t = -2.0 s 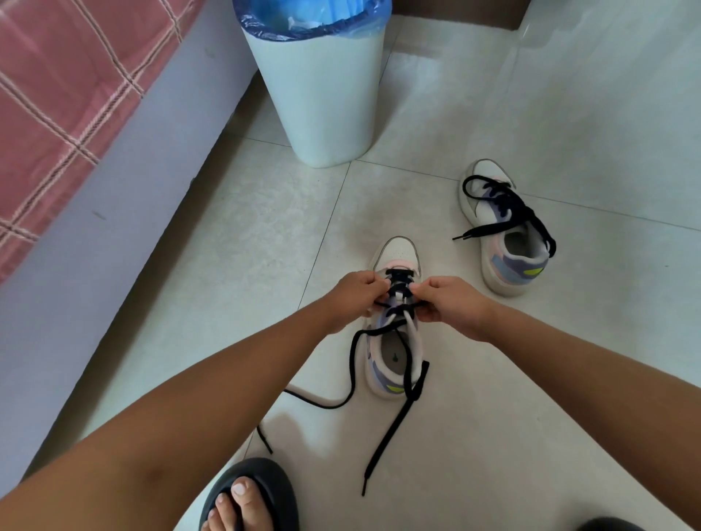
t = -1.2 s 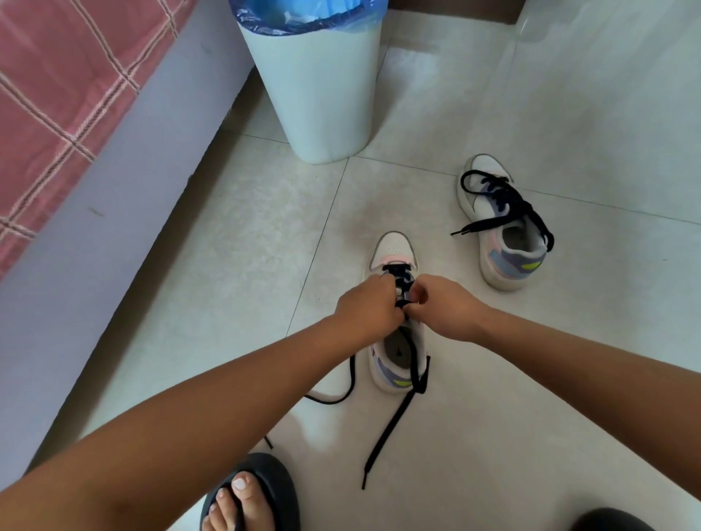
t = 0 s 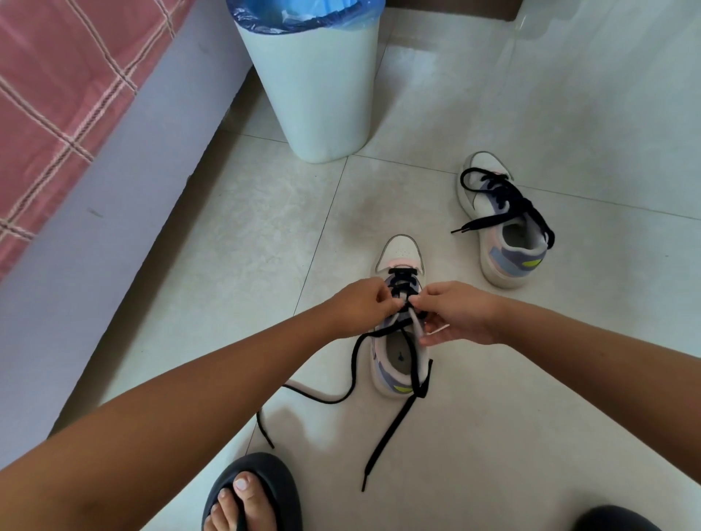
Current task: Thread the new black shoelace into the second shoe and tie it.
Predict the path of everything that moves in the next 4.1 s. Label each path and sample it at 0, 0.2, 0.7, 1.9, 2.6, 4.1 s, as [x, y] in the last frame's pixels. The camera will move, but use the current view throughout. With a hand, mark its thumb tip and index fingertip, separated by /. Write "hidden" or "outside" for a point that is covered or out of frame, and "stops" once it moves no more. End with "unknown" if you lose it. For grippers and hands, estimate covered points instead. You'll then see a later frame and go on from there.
black shoelace: [403, 313] [404, 316] [394, 309] [398, 310] [401, 314] [411, 373]
left hand: [403, 300]/[391, 309] [406, 305]/[394, 315] [379, 287]/[375, 304] [385, 294]/[376, 302] [423, 398]/[403, 403] [408, 332]/[405, 269]
right hand: [407, 298]/[413, 310] [402, 300]/[413, 307] [410, 280]/[414, 296] [415, 285]/[425, 292] [397, 318]/[399, 351] [443, 424]/[455, 428]

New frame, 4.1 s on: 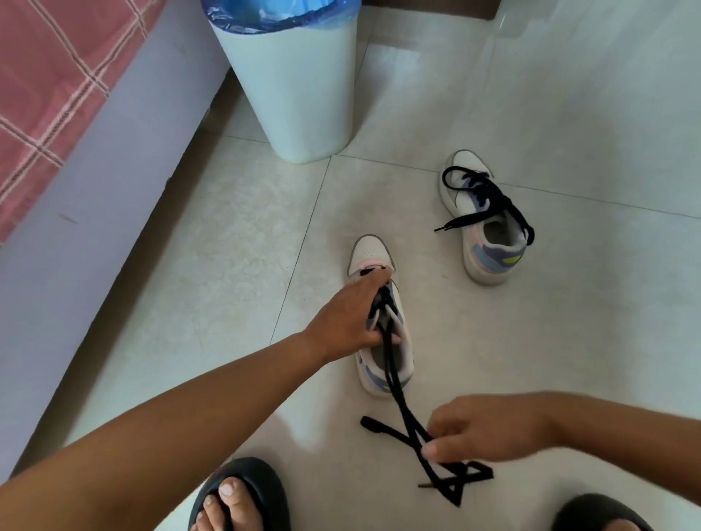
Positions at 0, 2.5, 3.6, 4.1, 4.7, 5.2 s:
white sneaker with purple and pink panels: [381, 315] hidden [349, 299] [344, 278] stops
black shoelace: [394, 372] [437, 125] [362, 316] [359, 282] [360, 216] [345, 216]
left hand: [392, 331]/[388, 268] [394, 169]/[407, 160] [356, 304]/[347, 287] [340, 289]/[346, 292] [391, 226]/[401, 226] [357, 42]/[362, 74]
right hand: [426, 422]/[439, 425] [477, 154]/[487, 110] [368, 311]/[359, 292] [379, 270]/[376, 276] [347, 95]/[339, 128] [339, 265]/[334, 260]

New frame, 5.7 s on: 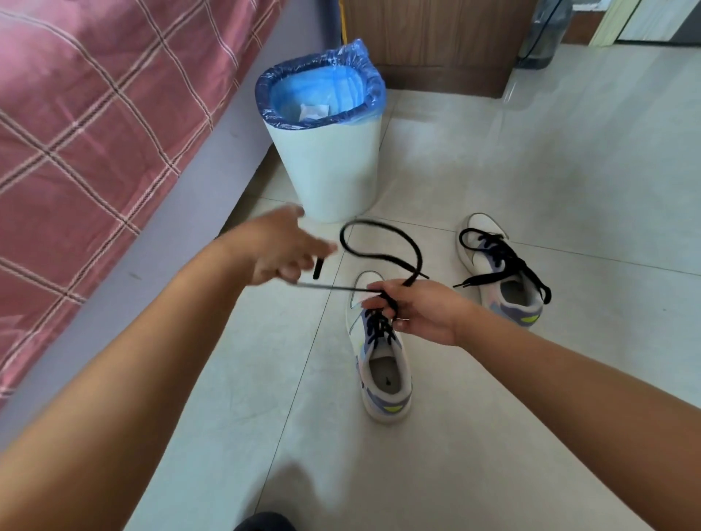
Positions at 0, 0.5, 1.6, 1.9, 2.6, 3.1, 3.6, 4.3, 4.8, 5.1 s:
black shoelace: [383, 298] [378, 312] [381, 309] [382, 311] [384, 304] [379, 311] [375, 305] [380, 315] [385, 324] [387, 327]
left hand: [338, 253]/[323, 232] [385, 288]/[390, 295] [252, 289]/[252, 304] [307, 307]/[302, 330] [362, 287]/[375, 293] [328, 299]/[344, 309] [348, 296]/[364, 306] [371, 294]/[378, 309] [383, 332]/[387, 322] [377, 337]/[362, 365]
right hand: [381, 287]/[368, 293] [391, 291]/[389, 287] [516, 240]/[500, 242] [441, 273]/[442, 288] [392, 289]/[395, 294] [404, 292]/[398, 299] [392, 292]/[386, 299] [381, 319]/[374, 329] [377, 320]/[381, 343] [384, 324]/[386, 345]

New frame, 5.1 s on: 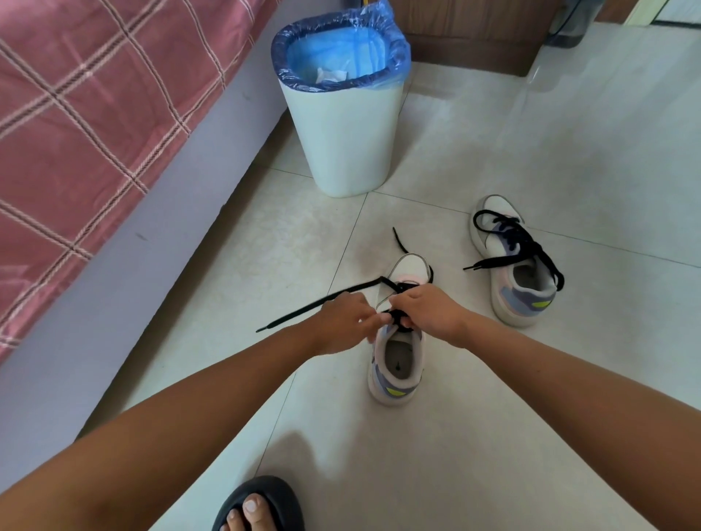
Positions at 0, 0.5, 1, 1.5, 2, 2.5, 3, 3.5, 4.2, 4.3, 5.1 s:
black shoelace: [396, 303] [393, 308] [404, 309] [407, 320] [404, 320] [402, 320] [402, 322] [403, 323] [403, 315] [403, 314] [403, 320]
left hand: [386, 313]/[369, 339] [316, 354]/[304, 359] [391, 342]/[377, 358] [403, 312]/[416, 316] [394, 311]/[392, 312] [350, 289]/[344, 289] [325, 297]/[330, 293] [314, 308]/[326, 301] [420, 263]/[409, 290] [402, 285]/[391, 315] [398, 305]/[418, 307]
right hand: [393, 301]/[395, 321] [396, 299]/[395, 318] [399, 311]/[395, 320] [415, 316]/[407, 317] [413, 316]/[421, 321] [423, 333]/[434, 354] [428, 338]/[436, 360] [434, 341]/[448, 361] [392, 293]/[390, 317] [399, 291]/[394, 317] [412, 314]/[405, 315]

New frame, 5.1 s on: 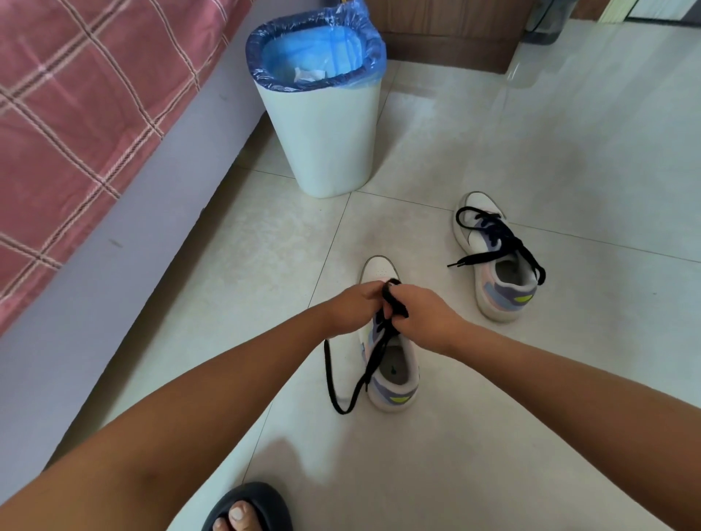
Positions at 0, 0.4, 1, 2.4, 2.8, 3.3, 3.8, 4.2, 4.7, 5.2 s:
white sneaker with purple and pink panels: [387, 333] [387, 333] [387, 333] [387, 333] [390, 325] [389, 330] [401, 313] [412, 324] [405, 323] [407, 330]
white sneaker with purple and pink panels: [494, 256] [494, 256] [494, 256] [494, 256] [494, 256] [494, 256] [496, 278] [484, 335] stops
black shoelace: [387, 320] [388, 317] [388, 320] [391, 315] [384, 305] [391, 311] [400, 299] [407, 299] [403, 316] [408, 319]
left hand: [382, 304]/[401, 306] [385, 304]/[392, 309] [356, 299]/[347, 301] [324, 286]/[306, 289] [400, 335]/[379, 302] [394, 334]/[385, 293] [402, 312]/[393, 281] [459, 343]/[444, 309] [458, 344]/[456, 303] [401, 358]/[371, 297]
right hand: [396, 313]/[389, 315] [394, 310]/[401, 308] [408, 323]/[405, 334] [468, 319]/[468, 326] [394, 318]/[388, 300] [394, 327]/[390, 318] [499, 328]/[502, 322] [492, 340]/[508, 324] [505, 347]/[496, 344] [469, 382]/[467, 357]

